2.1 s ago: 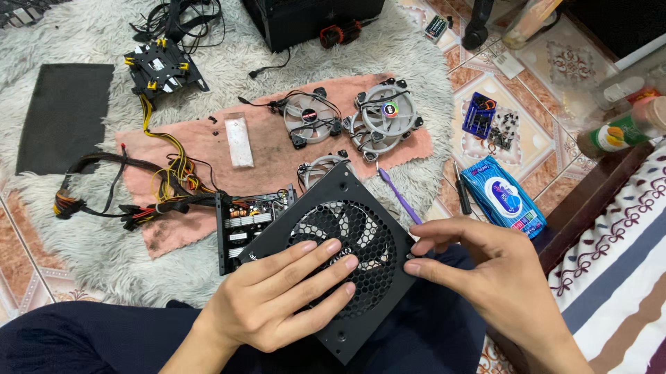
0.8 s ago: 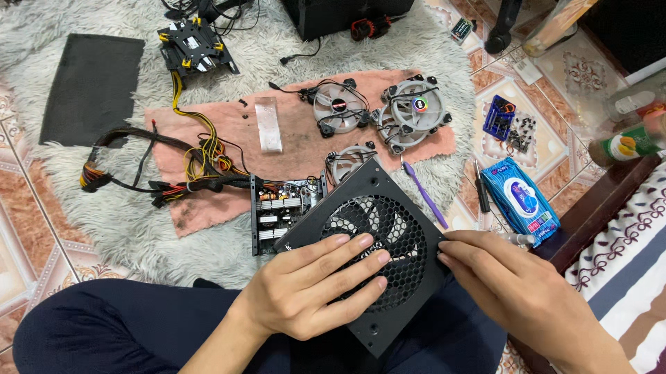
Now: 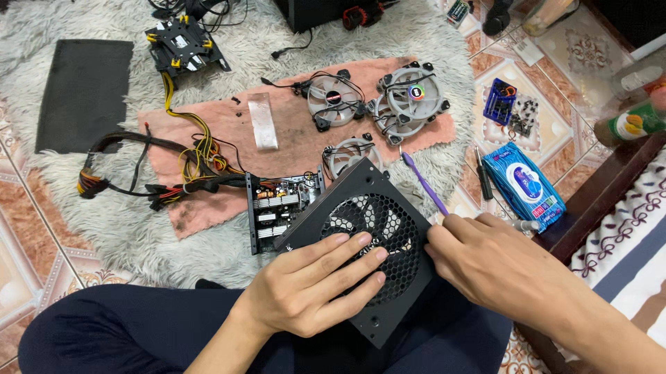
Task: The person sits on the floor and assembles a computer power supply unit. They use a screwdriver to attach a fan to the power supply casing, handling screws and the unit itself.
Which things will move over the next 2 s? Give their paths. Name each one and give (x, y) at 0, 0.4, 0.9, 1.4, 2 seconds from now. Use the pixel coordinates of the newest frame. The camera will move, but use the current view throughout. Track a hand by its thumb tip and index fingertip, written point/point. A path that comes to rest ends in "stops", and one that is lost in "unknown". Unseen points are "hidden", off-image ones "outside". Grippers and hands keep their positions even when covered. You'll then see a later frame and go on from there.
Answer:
right hand: (428, 257)/(445, 253) (424, 251)/(437, 248) (441, 268)/(454, 248) (446, 257)/(436, 236) (454, 261)/(430, 235)

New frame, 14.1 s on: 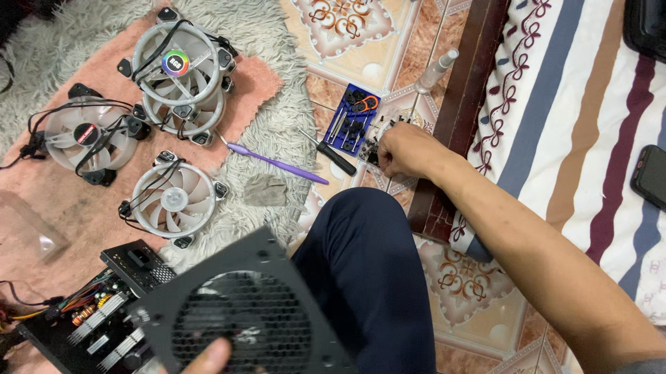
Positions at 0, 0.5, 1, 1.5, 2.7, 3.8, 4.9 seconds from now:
black power supply cover with fan: (241, 317) (348, 288) (343, 280) (218, 271) (226, 263) (235, 258) outside
black-handled screwdriver: (331, 154) (331, 154) (331, 154) (325, 155) (287, 161) stops
left hand: (205, 357)/(194, 316) (300, 286)/(266, 246) (291, 282)/(255, 248) (213, 263)/(180, 227) (230, 281)/(199, 256) (315, 252)/(306, 219) outside
right hand: (385, 173)/(384, 169) (397, 153)/(394, 147) (365, 154)/(362, 146) (337, 172)/(334, 165) (408, 127)/(400, 122) (396, 113)/(399, 109) outside

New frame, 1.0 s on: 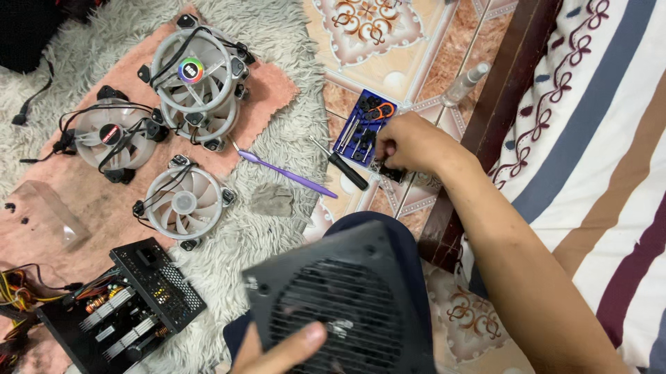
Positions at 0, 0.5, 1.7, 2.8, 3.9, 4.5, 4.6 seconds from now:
black power supply cover with fan: (335, 310) (205, 290) (221, 276) (219, 282) outside outside outside
black-handled screwdriver: (343, 167) (338, 167) (301, 172) stops
left hand: (277, 309)/(250, 264) (197, 285)/(175, 240) (221, 297)/(197, 266) (299, 286)/(302, 243) outside outside outside
right hand: (381, 168)/(380, 159) (349, 186)/(346, 178) (432, 141)/(423, 136) (421, 125)/(425, 121) outside (6, 224)/(3, 218) outside

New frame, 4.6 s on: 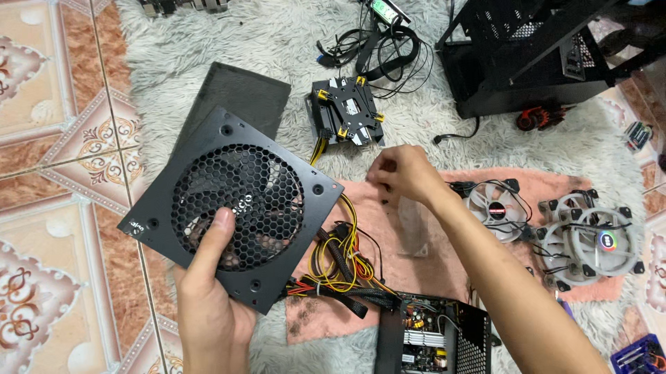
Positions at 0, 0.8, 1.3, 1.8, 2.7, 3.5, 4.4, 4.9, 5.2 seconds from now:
black power supply cover with fan: (234, 208) (239, 209) (239, 207) (241, 207) (361, 263) (464, 331) outside outside outside
left hand: (227, 215)/(212, 187) (234, 217)/(216, 190) (236, 214)/(220, 189) (240, 213)/(223, 191) (366, 274)/(351, 241) (486, 367)/(467, 339) outside outside/(514, 368) outside
right hand: (368, 178)/(371, 178) (383, 206)/(373, 194) (360, 185)/(358, 183) (389, 190)/(387, 182) (472, 313)/(476, 293) (537, 371)/(540, 360) outside outside outside

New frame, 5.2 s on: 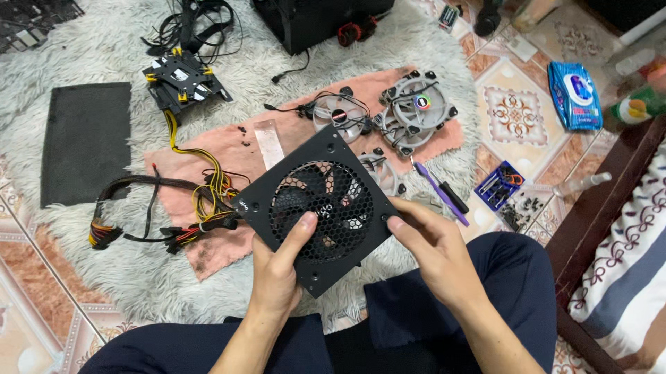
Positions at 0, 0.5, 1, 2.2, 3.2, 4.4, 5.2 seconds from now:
black power supply cover with fan: (317, 210) (322, 216) (326, 248) (287, 262) (265, 271) (289, 263) (323, 276)
black-handled screwdriver: (450, 193) (450, 193) (450, 193) (471, 275) (378, 277) (417, 280) (397, 258)
left hand: (311, 218)/(308, 199) (316, 223)/(309, 203) (326, 253)/(319, 224) (297, 284)/(266, 251) (307, 296)/(291, 274) (299, 284)/(273, 253) (325, 300)/(317, 266)
right hand: (390, 222)/(378, 203) (387, 232)/(378, 208) (405, 249)/(397, 218) (465, 277)/(454, 253) (390, 291)/(383, 265) (413, 297)/(401, 264) (385, 273)/(383, 241)

